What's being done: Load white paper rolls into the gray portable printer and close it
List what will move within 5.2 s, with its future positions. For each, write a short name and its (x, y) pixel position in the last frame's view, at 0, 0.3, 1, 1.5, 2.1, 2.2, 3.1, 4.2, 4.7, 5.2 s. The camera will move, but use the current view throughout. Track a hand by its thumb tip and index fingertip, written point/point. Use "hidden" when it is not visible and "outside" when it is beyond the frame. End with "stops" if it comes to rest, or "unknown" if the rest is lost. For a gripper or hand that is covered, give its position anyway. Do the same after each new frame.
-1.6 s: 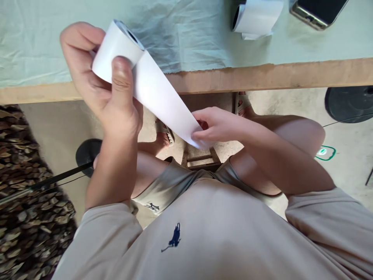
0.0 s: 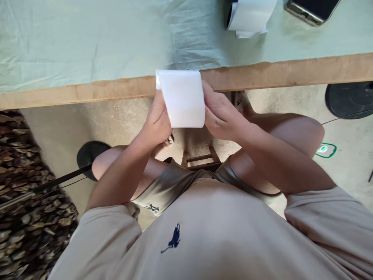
thick white paper roll: (181, 97) (180, 98) (185, 90) (187, 92) (186, 108) (186, 116) (174, 102) (168, 87) (168, 91) (170, 101)
right hand: (192, 104)/(183, 92) (194, 104)/(180, 86) (193, 96)/(195, 81) (191, 99)/(194, 87) (194, 110)/(188, 88) (194, 114)/(186, 93) (193, 107)/(200, 110) (209, 92)/(217, 98) (196, 102)/(199, 112) (201, 110)/(213, 116)

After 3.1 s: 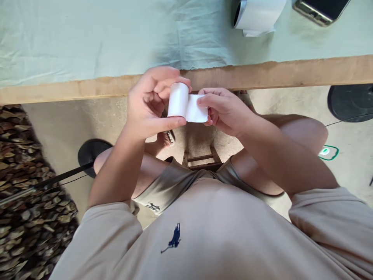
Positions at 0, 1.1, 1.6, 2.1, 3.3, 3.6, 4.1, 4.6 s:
thick white paper roll: (178, 100) (174, 84) (174, 89) (175, 99) (218, 204) (220, 208) (218, 210) (217, 207)
left hand: (179, 145)/(178, 77) (170, 94)/(179, 74) (167, 96)/(178, 78) (171, 113)/(180, 89) (224, 216)/(221, 197) (226, 226)/(223, 199) (225, 222)/(222, 200) (225, 217)/(223, 200)
right hand: (197, 105)/(205, 108) (214, 91)/(222, 97) (201, 101)/(203, 111) (206, 109)/(218, 115) (219, 205)/(216, 196) (224, 207)/(219, 197) (227, 213)/(222, 201) (229, 203)/(225, 195)

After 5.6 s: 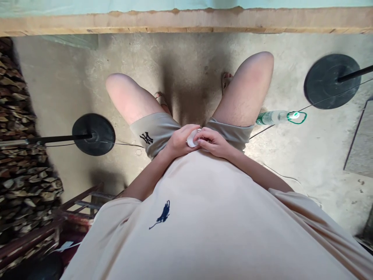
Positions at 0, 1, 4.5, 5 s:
thick white paper roll: (193, 139) (203, 129) outside outside
left hand: (203, 145)/(200, 129) (209, 148)/(203, 122) outside outside
right hand: (197, 141)/(196, 140) (202, 130)/(201, 124) outside outside

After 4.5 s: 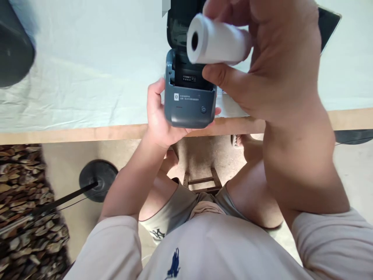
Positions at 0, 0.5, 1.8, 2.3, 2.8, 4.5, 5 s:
thick white paper roll: (219, 42) (206, 64) (185, 83) (200, 108) (183, 117) (215, 103) (283, 22)
gray portable printer: (190, 87) (194, 91) (190, 80) (199, 86) (185, 89) (208, 101) (195, 88)
left hand: (167, 75)/(207, 84) (162, 79)/(201, 76) (177, 87)/(192, 83) (198, 114)/(195, 74) unknown
right hand: (213, 73)/(203, 22) (210, 86)/(218, 68) (192, 106)/(196, 109) unknown

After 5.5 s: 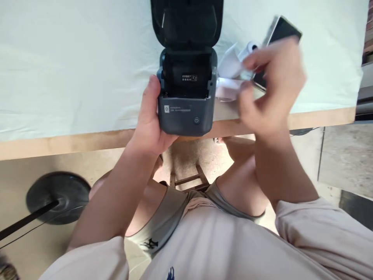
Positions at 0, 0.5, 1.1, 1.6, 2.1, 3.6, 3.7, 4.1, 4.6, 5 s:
thin white paper roll: (228, 89) (229, 84) (247, 139) (274, 119) (210, 83) hidden (272, 48) hidden (212, 73) (201, 88)
gray portable printer: (187, 93) (187, 92) (195, 92) (202, 96) (199, 99) (197, 92) (198, 92) (197, 92) (199, 97) (197, 95)
left hand: (153, 67)/(192, 68) (153, 72)/(194, 69) (168, 68)/(204, 66) (183, 74)/(211, 82) (184, 78)/(207, 79) (171, 74)/(207, 71) (172, 74)/(208, 72) (171, 75)/(202, 74) (177, 76)/(205, 75) (174, 77)/(203, 80)
right hand: (249, 84)/(239, 69) (226, 97)/(222, 76) (275, 125)/(257, 123) (257, 137)/(281, 88) (215, 101)/(204, 76) unknown

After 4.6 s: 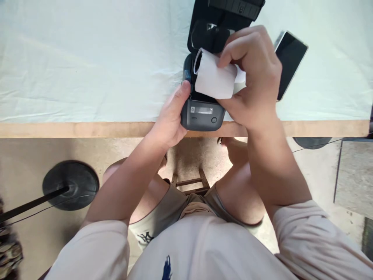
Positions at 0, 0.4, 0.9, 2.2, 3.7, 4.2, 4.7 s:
thin white paper roll: (214, 73) (205, 86) (209, 100) (197, 110) (271, 63) (270, 67) (260, 67)
gray portable printer: (204, 95) (202, 93) (211, 88) (201, 95) (209, 93) stops
left hand: (186, 76)/(210, 76) (183, 77)/(208, 80) (208, 116)/(203, 91) (178, 68)/(210, 74) (189, 78)/(213, 80) (192, 79)/(215, 83) (194, 81)/(212, 86)
right hand: (218, 80)/(220, 73) (212, 100)/(214, 96) (281, 57)/outside (223, 90)/(242, 45) (275, 56)/(271, 47) (271, 66)/(279, 47) (243, 90)/(289, 23)

